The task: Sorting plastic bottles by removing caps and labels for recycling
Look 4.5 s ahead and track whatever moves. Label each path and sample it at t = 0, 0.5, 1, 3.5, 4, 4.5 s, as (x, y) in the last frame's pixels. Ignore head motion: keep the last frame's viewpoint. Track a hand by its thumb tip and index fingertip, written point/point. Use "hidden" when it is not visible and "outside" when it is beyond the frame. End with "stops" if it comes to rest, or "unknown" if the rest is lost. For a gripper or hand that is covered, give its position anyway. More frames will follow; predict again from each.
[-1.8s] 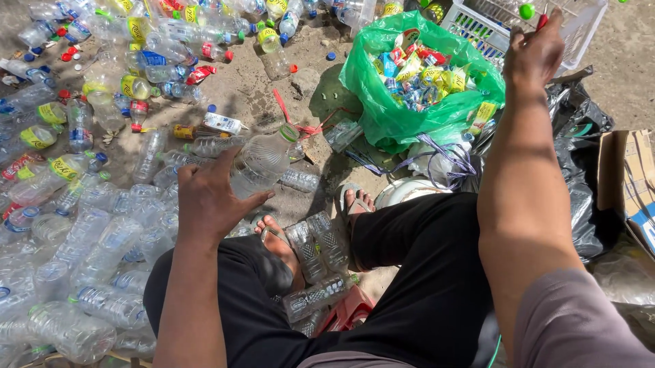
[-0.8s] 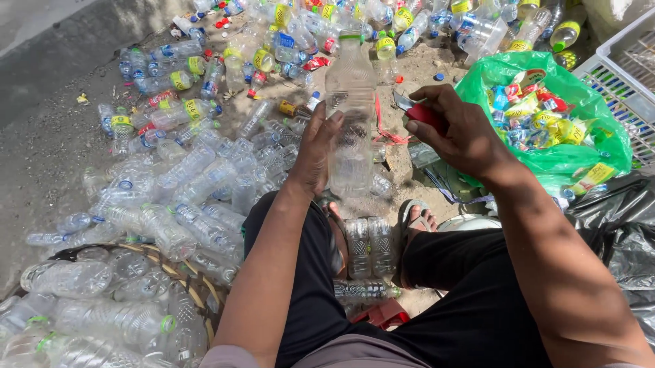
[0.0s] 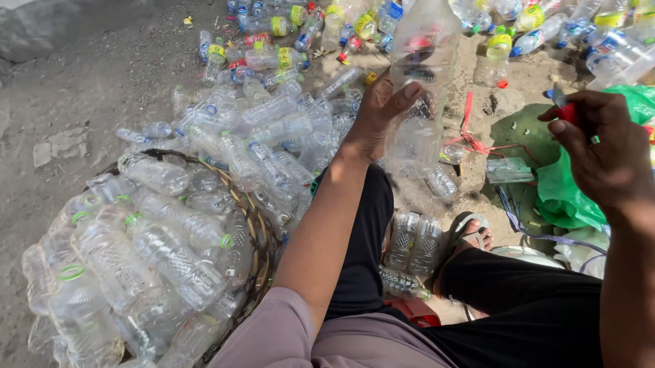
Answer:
clear unlabeled bottle with green neck ring: (421, 87) (214, 106) (228, 119) hidden hidden hidden
red-handled knife: (566, 109) (581, 111) (590, 112) (461, 214) (454, 213) (444, 225)
left hand: (414, 92)/(417, 68) (218, 99)/(182, 83) (223, 128)/(216, 124) unknown

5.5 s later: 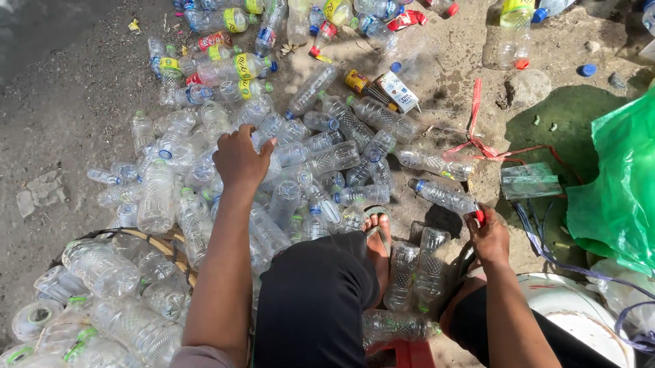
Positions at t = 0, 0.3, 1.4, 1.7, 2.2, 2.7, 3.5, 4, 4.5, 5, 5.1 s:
red-handled knife: (479, 215) (487, 215) (490, 77) (480, 120) (467, 137) (504, 115) outside outside outside outside outside
clear bottle with yellow Rizki label: (512, 31) (512, 31) (500, 49) (483, 70) (461, 111) (488, 93) (542, 296) outside outside (612, 364) (603, 359)
green bottle cap: hidden hidden hidden (490, 54) (487, 95) (480, 21) (631, 161) hidden hidden hidden outside
left hand: (272, 144)/(253, 132) (301, 144)/(285, 124) (348, 169)/(338, 138) (349, 160)/(339, 132) (351, 159)/(341, 129) (363, 132)/(346, 87) (497, 228)/(491, 158) (487, 274)/(508, 208) (502, 308)/(508, 235) (486, 281)/(500, 214) (488, 282)/(506, 210)
right hand: (466, 216)/(477, 206) (474, 217)/(487, 208) (485, 87)/(491, 69) (470, 131)/(470, 113) (440, 131)/(484, 133) (457, 135)/(518, 96) outside (640, 262)/(652, 256) outside outside outside

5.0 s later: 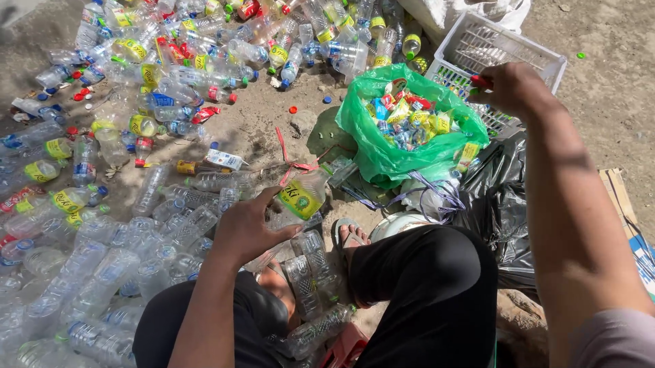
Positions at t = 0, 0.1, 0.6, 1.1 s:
red-handled knife: (479, 82) (534, 42) (345, 120) (282, 172)
clear bottle with yellow Rizki label: (297, 201) (297, 202) (273, 169) (249, 169)
left hand: (295, 233)/(279, 191) (299, 233)/(281, 188) (270, 183)/(266, 159) (241, 173)/(245, 151)
right hand: (476, 102)/(482, 86) (520, 63)/(533, 45) (336, 134)/(341, 102) (284, 182)/(288, 161)

